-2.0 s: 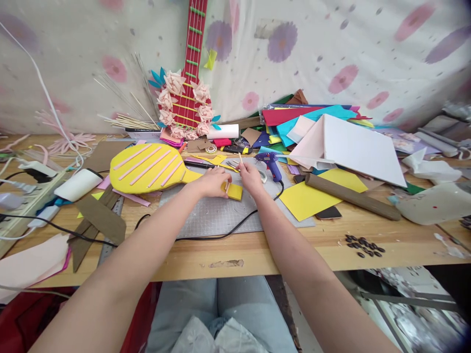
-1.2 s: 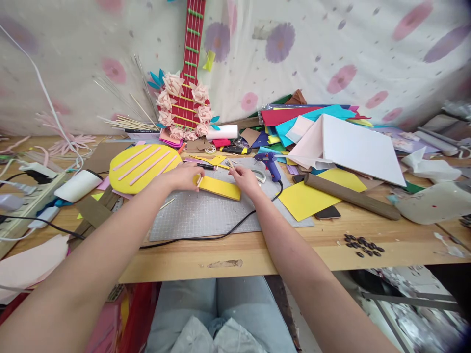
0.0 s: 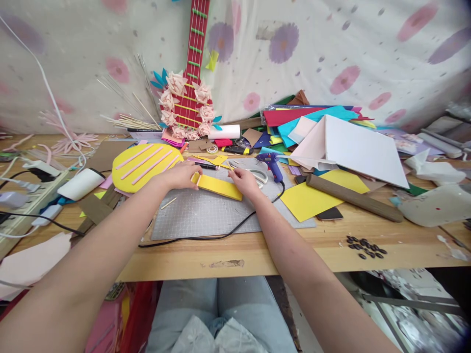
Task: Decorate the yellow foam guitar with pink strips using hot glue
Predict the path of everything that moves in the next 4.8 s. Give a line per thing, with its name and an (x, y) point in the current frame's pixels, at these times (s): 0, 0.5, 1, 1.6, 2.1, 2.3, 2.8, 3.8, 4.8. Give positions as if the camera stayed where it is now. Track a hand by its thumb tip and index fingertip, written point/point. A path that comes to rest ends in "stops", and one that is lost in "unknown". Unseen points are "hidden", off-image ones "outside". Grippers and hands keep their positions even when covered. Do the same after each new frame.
long pink strip: (229, 168) (229, 168) (229, 168) (224, 173) (215, 189) (213, 190) (203, 190) (194, 198) (186, 201)
left hand: (198, 189)/(201, 176) (203, 189)/(205, 177) (204, 190)/(207, 176) (209, 169)/(215, 166) (209, 192)/(212, 189) (209, 193)/(208, 188) (187, 180)/(187, 183) (190, 182)/(193, 180) (188, 180)/(192, 187)
right hand: (229, 172)/(229, 178) (229, 171)/(229, 179) (229, 171)/(229, 178) (223, 181)/(217, 189) (223, 186)/(225, 190) (223, 185)/(226, 189) (215, 186)/(214, 188) (226, 179)/(227, 178) (249, 177)/(251, 172)

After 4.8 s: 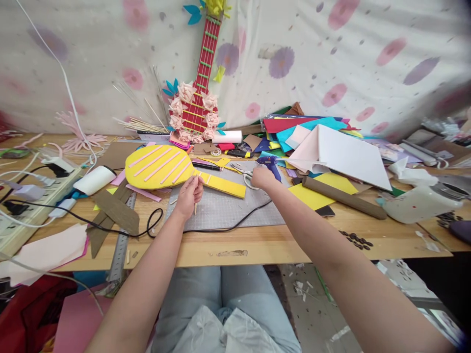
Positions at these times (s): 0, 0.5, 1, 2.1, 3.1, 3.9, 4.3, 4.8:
white-handled scissors: (247, 176) (255, 177) (220, 182) (194, 191) (196, 190) (204, 174) (217, 173) (225, 179)
long pink strip: (197, 195) (178, 167) (193, 172) (177, 184) (175, 185) (192, 184) (197, 175) (198, 173)
left hand: (199, 177)/(201, 184) (184, 161)/(177, 170) (195, 176)/(196, 179) (180, 185)/(183, 191) (178, 183)/(180, 193) (193, 194)/(196, 188) (194, 172)/(194, 175) (203, 180)/(203, 183)
right hand: (251, 178)/(252, 174) (253, 179)/(260, 175) (212, 190)/(220, 178) (187, 202)/(197, 193) (190, 200)/(199, 192) (194, 191)/(200, 186) (203, 185)/(211, 181) (223, 192)/(230, 187)

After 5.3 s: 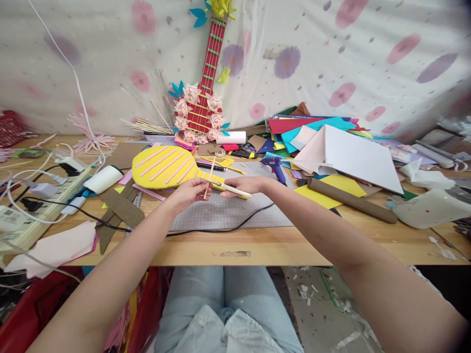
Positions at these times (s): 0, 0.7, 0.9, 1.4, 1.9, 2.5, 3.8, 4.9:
white-handled scissors: (226, 187) (231, 186) (230, 186) (232, 184) (239, 177) (251, 164) (239, 165) (253, 158)
long pink strip: (210, 176) (218, 171) (218, 169) (220, 168) (222, 173) (222, 167) (252, 181) (244, 169)
left hand: (211, 185)/(210, 186) (214, 186)/(217, 185) (215, 185)/(218, 186) (217, 183)/(220, 183) (210, 177)/(211, 180) (219, 179)/(215, 182) unknown
right hand: (221, 198)/(229, 194) (224, 195)/(231, 195) (223, 198)/(232, 193) (222, 192)/(231, 193) (230, 186)/(241, 189) (238, 170)/(242, 172) (233, 170)/(234, 169) (244, 166)/(247, 165)

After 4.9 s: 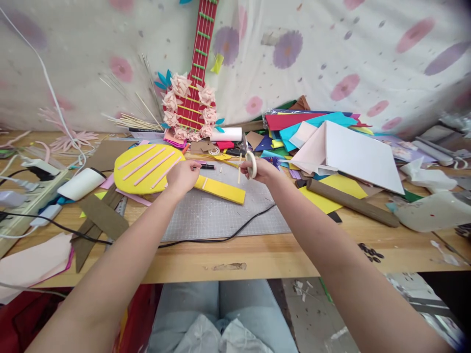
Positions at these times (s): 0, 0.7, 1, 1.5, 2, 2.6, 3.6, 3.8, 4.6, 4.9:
white-handled scissors: (249, 159) (225, 170) (225, 169) (227, 169) (238, 153) (227, 185) (224, 185) stops
long pink strip: (239, 171) (215, 180) (216, 180) (217, 177) (223, 164) (213, 164) (212, 165) (213, 169) (210, 172) (208, 172)
left hand: (198, 170)/(199, 168) (194, 176)/(196, 175) (201, 178)/(201, 178) (216, 178)/(212, 180) (218, 174)/(221, 181) (215, 182)/(215, 187) (210, 183)/(212, 187) (210, 184)/(211, 194) stops
right hand: (240, 168)/(242, 167) (214, 172)/(215, 170) (212, 173)/(215, 171) (214, 170)/(215, 169) (224, 157)/(231, 161) (222, 200)/(230, 189) (226, 188)/(228, 186) (224, 188)/(226, 185) (219, 188)/(223, 184) (221, 191)/(228, 188)

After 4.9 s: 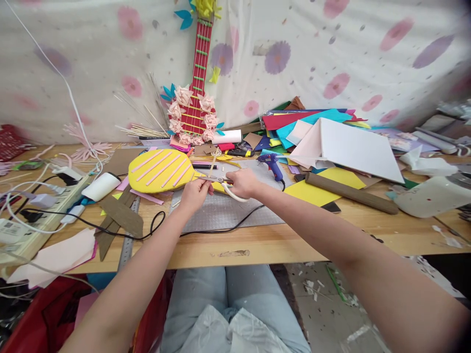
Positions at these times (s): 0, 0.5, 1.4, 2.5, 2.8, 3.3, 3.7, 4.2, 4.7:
left hand: (211, 180)/(212, 189) (209, 181)/(212, 190) (215, 184)/(212, 194) (212, 179)/(213, 187) (210, 180)/(213, 191) (210, 180)/(210, 191) (208, 182)/(210, 191) (204, 185)/(204, 194) (203, 183)/(202, 192)
right hand: (224, 186)/(230, 184) (223, 184)/(226, 180) (225, 186)/(229, 182) (225, 184)/(230, 181) (222, 184)/(227, 180) (223, 184)/(228, 182) (221, 185)/(227, 183) (218, 188)/(225, 186) (214, 186)/(224, 185)

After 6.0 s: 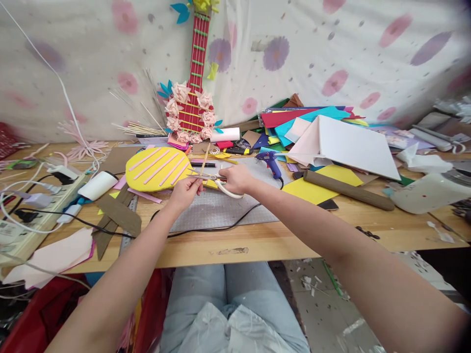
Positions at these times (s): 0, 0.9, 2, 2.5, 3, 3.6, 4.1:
white-handled scissors: (219, 181) (218, 182) (217, 184) (222, 183) (246, 169) stops
long pink strip: (205, 161) (209, 165) (207, 165) (209, 166) (195, 166) (204, 183) hidden
left hand: (202, 180)/(200, 190) (203, 181)/(204, 191) (202, 183)/(201, 193) (207, 182)/(206, 194) (197, 179)/(199, 182) (205, 195)/(201, 194) (204, 183)/(203, 191)
right hand: (217, 183)/(223, 181) (216, 184)/(223, 181) (216, 188)/(222, 185) (221, 185)/(226, 182) (245, 172)/(250, 162) (206, 183)/(209, 180) (205, 178)/(211, 185)

